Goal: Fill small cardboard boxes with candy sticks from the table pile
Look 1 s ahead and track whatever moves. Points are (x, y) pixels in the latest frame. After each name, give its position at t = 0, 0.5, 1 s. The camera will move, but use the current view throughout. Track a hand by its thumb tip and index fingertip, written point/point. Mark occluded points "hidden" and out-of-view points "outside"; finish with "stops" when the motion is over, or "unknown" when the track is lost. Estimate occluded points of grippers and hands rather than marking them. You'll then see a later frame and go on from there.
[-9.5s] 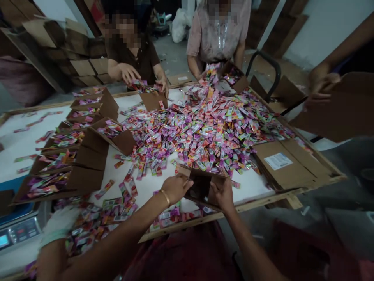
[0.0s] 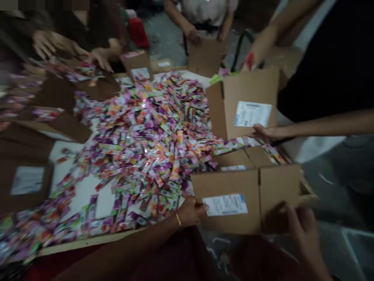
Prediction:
small cardboard box with white label: (248, 200) (109, 196) (85, 191)
left hand: (206, 205)/(208, 205) (73, 211)/(85, 197) (41, 194)/(60, 195)
right hand: (286, 204)/(287, 205) (125, 171)/(147, 166) (100, 189)/(126, 168)

